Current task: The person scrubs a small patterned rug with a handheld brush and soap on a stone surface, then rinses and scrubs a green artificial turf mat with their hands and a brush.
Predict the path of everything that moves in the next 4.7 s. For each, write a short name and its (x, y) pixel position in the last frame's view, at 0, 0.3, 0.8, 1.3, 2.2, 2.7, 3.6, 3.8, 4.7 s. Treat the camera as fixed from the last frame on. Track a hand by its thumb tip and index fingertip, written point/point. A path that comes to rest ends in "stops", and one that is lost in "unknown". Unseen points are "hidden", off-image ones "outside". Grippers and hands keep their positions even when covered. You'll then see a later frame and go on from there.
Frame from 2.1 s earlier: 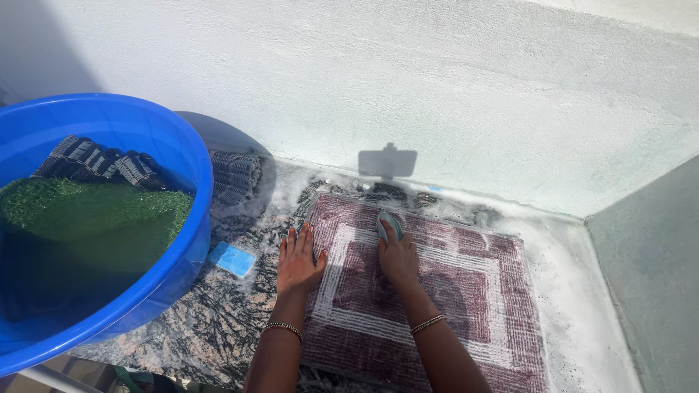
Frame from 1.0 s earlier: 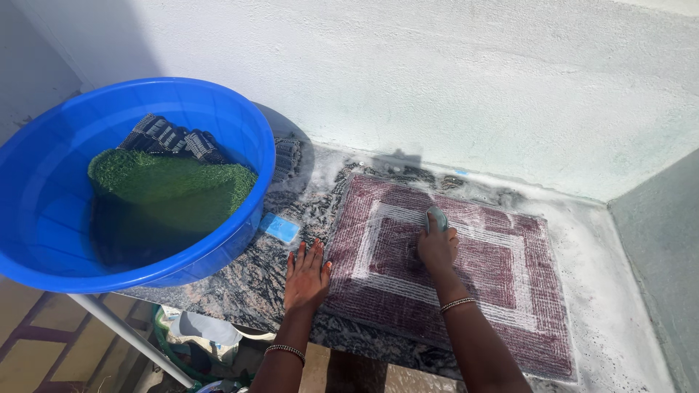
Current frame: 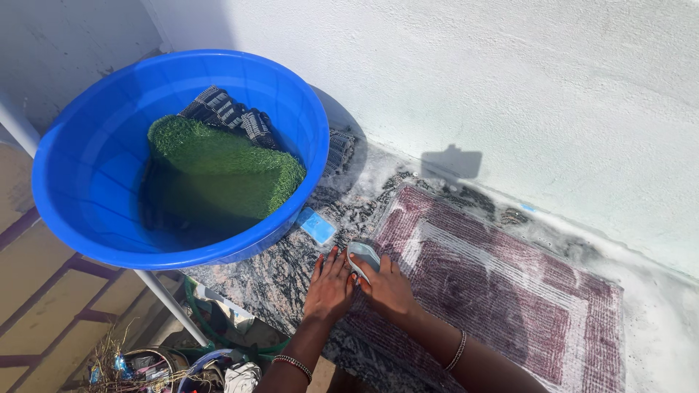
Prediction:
gray-blue scrub brush: (364, 260) (414, 191) (356, 291) (345, 327) (373, 345) outside (485, 335) (371, 294) (394, 256)
left hand: (352, 275)/(349, 253) (352, 274)/(352, 249) (337, 261)/(341, 245) (337, 260)/(347, 248) (362, 297)/(356, 269) (358, 301)/(355, 272) (358, 300)/(363, 274) (357, 298)/(358, 277) (358, 290)/(362, 266)
right hand: (362, 283)/(353, 258) (403, 200)/(405, 183) (354, 321)/(345, 293) (342, 360)/(329, 331) (355, 375)/(366, 342) outside (459, 341)/(482, 322) (364, 313)/(371, 287) (383, 273)/(388, 249)

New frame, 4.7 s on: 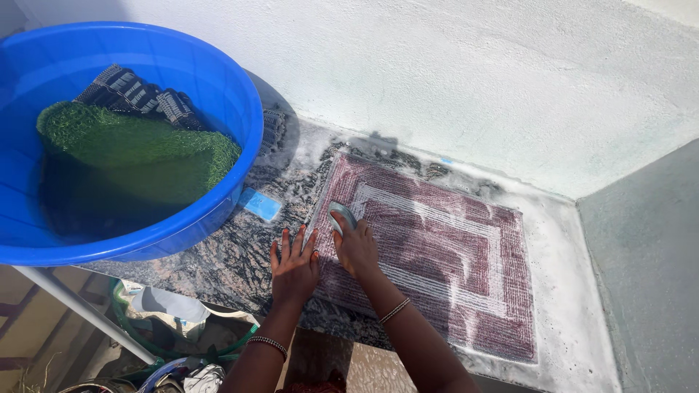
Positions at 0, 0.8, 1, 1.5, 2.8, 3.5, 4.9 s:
gray-blue scrub brush: (342, 217) (424, 281) (524, 321) (464, 331) (517, 302) (550, 292) (547, 254)
left hand: (313, 254)/(313, 232) (318, 263)/(311, 239) (333, 265)/(321, 239) (428, 277)/(421, 252) (429, 276)/(426, 250) (426, 272)/(422, 248) (435, 249)/(431, 225)
right hand: (334, 235)/(335, 212) (409, 297)/(418, 273) (499, 320)/(516, 304) (445, 345)/(452, 319) (488, 310)/(509, 294) (525, 294)/(547, 283) (534, 257)/(550, 251)

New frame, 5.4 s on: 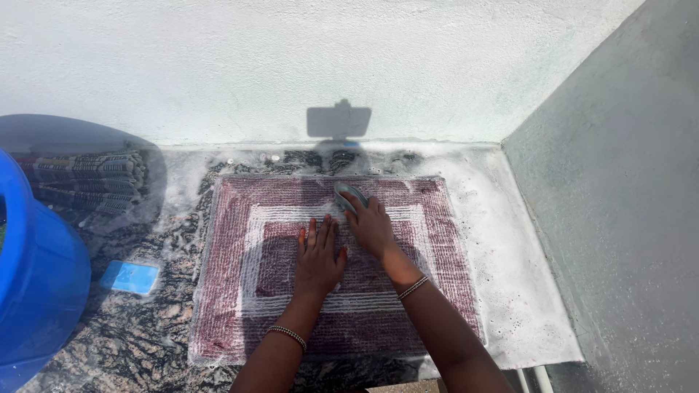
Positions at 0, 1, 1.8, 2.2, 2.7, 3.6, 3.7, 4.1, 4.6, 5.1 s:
gray-blue scrub brush: (351, 199) (494, 249) stops
maroon and white patterned rug: (335, 259) (335, 259) (344, 260) (342, 263) (340, 263) (346, 250) (345, 251) (343, 248) (345, 246) (343, 241)
left hand: (344, 249)/(331, 221) (356, 289)/(344, 256) (313, 355)/(315, 336) (301, 329)/(301, 326) (306, 332)/(308, 320) (306, 294)/(295, 284) (277, 302)/(269, 282) (251, 283)/(225, 272) (242, 301)/(245, 290) (247, 270)/(242, 253)
right hand: (350, 215)/(349, 192) (391, 323)/(399, 292) (388, 346)/(397, 338) (391, 324)/(397, 318) (376, 339)/(381, 322) (322, 322)/(322, 303) (323, 322)/(324, 303) (320, 316)/(323, 298) (324, 292)/(329, 283) (320, 281)/(331, 277)

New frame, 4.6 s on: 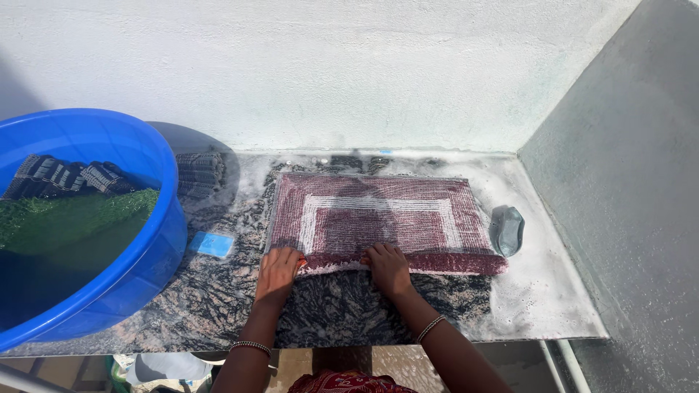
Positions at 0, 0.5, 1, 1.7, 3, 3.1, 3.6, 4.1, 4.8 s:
maroon and white patterned rug: (380, 226) (378, 223) (379, 221) (375, 215) (371, 236) (369, 242) (369, 238) (371, 239) (370, 224)
left hand: (296, 263)/(299, 254) (300, 240)/(296, 228) (357, 260)/(358, 237) (359, 238)/(356, 229) (352, 245)/(344, 246) (351, 247)/(341, 247) (355, 232)/(342, 223) (351, 262)/(346, 239) (349, 207)/(346, 200)
right hand: (363, 258)/(367, 251) (360, 248)/(368, 247) (365, 233)/(371, 228) (431, 239)/(430, 228) (421, 250)/(430, 244) (417, 254)/(428, 250) (413, 236)/(417, 231) (403, 267)/(420, 246) (402, 208)/(414, 205)

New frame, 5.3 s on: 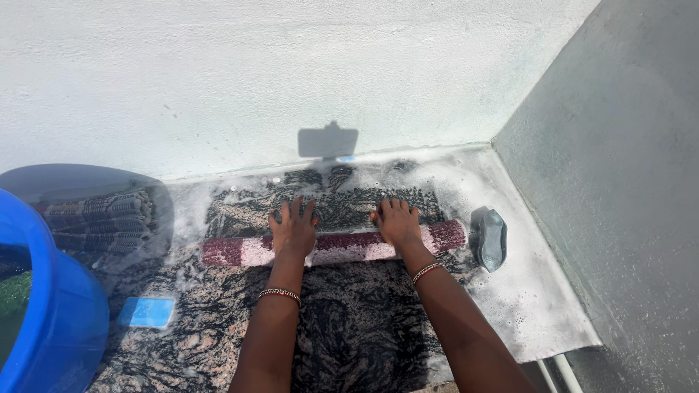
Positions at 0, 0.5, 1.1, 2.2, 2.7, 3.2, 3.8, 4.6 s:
maroon and white patterned rug: (336, 247) (337, 246) (332, 249) (331, 258) (325, 250) (328, 250) (329, 266) (330, 265)
left hand: (314, 220)/(310, 199) (369, 238)/(361, 222) (430, 272)/(407, 221) (419, 243)/(415, 233) (430, 252)/(412, 231) (425, 251)/(409, 233) (429, 308)/(422, 267) (387, 295)/(368, 249)
right hand: (374, 214)/(383, 213) (384, 202)/(390, 202) (425, 223)/(429, 219) (448, 202)/(445, 223) (430, 215)/(436, 213) (432, 213)/(435, 216) (442, 277)/(418, 267) (401, 305)/(406, 278)

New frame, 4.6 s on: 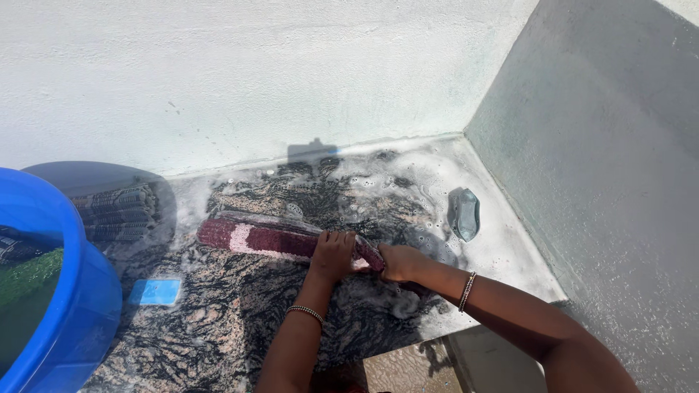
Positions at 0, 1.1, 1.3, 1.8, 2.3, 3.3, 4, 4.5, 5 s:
maroon and white patterned rug: (317, 247) (315, 252) (311, 255) (320, 251) (328, 253) (318, 265) (322, 256) (325, 255) (327, 260)
left hand: (369, 270)/(350, 230) (357, 260)/(350, 241) (357, 283)/(343, 245) (307, 287)/(302, 235) (316, 259)/(312, 235) (287, 293)/(275, 255) (279, 277)/(268, 239) (275, 264)/(269, 245) (285, 283)/(266, 270)
right hand: (382, 278)/(385, 255) (350, 272)/(361, 247) (345, 279)/(345, 245) (332, 272)/(333, 247) (335, 271)/(332, 245) (317, 285)/(313, 249) (301, 274)/(303, 262) (299, 269)/(301, 251) (288, 281)/(293, 250)

